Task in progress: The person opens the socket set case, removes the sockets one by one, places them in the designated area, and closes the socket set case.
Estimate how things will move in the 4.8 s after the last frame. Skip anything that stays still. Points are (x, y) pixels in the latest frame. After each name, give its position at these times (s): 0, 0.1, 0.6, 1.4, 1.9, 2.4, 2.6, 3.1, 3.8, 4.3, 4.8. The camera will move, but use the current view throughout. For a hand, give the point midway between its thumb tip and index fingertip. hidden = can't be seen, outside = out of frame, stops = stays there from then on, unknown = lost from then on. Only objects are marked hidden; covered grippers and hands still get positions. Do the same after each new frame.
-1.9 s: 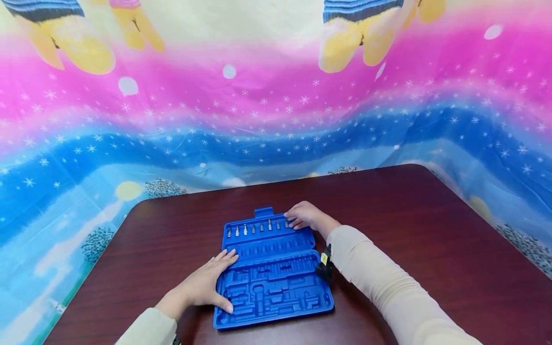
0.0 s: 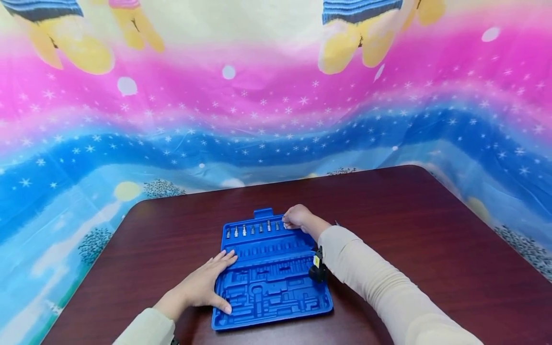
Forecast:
small metal bit socket: (285, 224) (285, 224) (285, 221) (299, 219) (313, 218) (332, 214) (338, 215) (347, 222) stops
right hand: (285, 220) (285, 219) (286, 215) (301, 212) (316, 211) (335, 208) (342, 210) (350, 218) (350, 221) stops

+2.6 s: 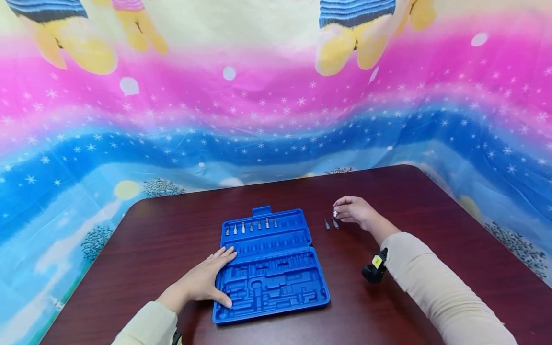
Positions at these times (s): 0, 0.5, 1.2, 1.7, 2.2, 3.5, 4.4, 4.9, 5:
small metal bit socket: (335, 213) (343, 219) (345, 222) (344, 222) (344, 222) hidden hidden (343, 221) (343, 221)
right hand: (338, 207) (346, 215) (346, 218) (347, 220) (346, 220) (336, 214) (301, 216) (284, 219) (282, 219)

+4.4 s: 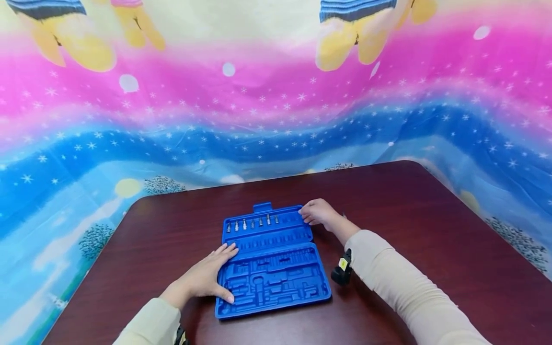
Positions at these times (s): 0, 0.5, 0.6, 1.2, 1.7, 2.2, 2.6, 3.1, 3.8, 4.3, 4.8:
small metal bit socket: (277, 220) (277, 220) (277, 220) (276, 220) (276, 220) (276, 220) (276, 220) (276, 219) (276, 213) (285, 212) (304, 210)
right hand: (302, 212) (285, 215) (283, 216) (282, 217) (278, 214) (274, 216) (274, 217) (275, 216) (277, 209) (287, 207) (306, 204)

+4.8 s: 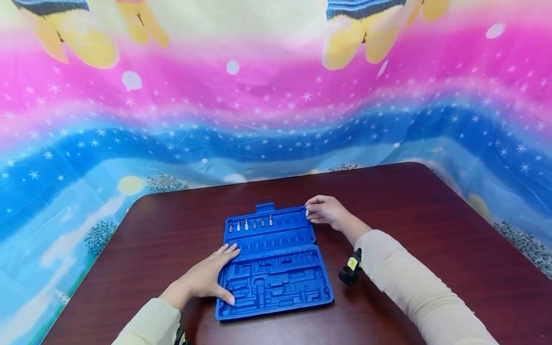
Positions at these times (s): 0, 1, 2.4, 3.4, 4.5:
small metal bit socket: (307, 212) (346, 209) (357, 219) (357, 219) hidden
right hand: (309, 206) (349, 202) (358, 213) (361, 213) (337, 209)

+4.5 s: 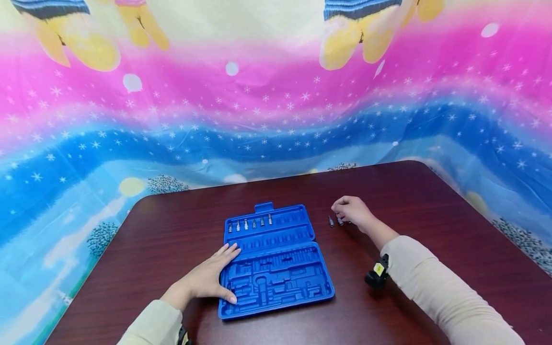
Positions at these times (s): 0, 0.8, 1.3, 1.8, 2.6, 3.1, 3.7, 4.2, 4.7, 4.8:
small metal bit socket: (270, 220) (270, 220) (270, 220) (270, 220) (271, 220) (271, 221) (271, 221) (271, 217) (281, 216) (285, 216)
right hand: (337, 207) (292, 213) (279, 214) (272, 216) (273, 216) (271, 216) (271, 214) (272, 210) (283, 209) (287, 208)

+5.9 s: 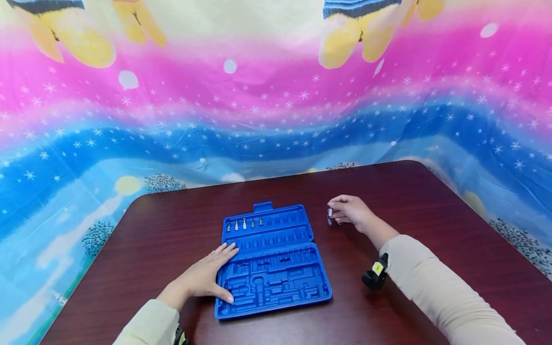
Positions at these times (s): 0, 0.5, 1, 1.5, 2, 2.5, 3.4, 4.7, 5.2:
small metal bit socket: (329, 212) (349, 209) (362, 211) (365, 217) (364, 217) (364, 218) (364, 219) hidden (365, 218)
right hand: (333, 204) (351, 201) (365, 203) (367, 210) (365, 212) (366, 212) (367, 212) (339, 208) (315, 211)

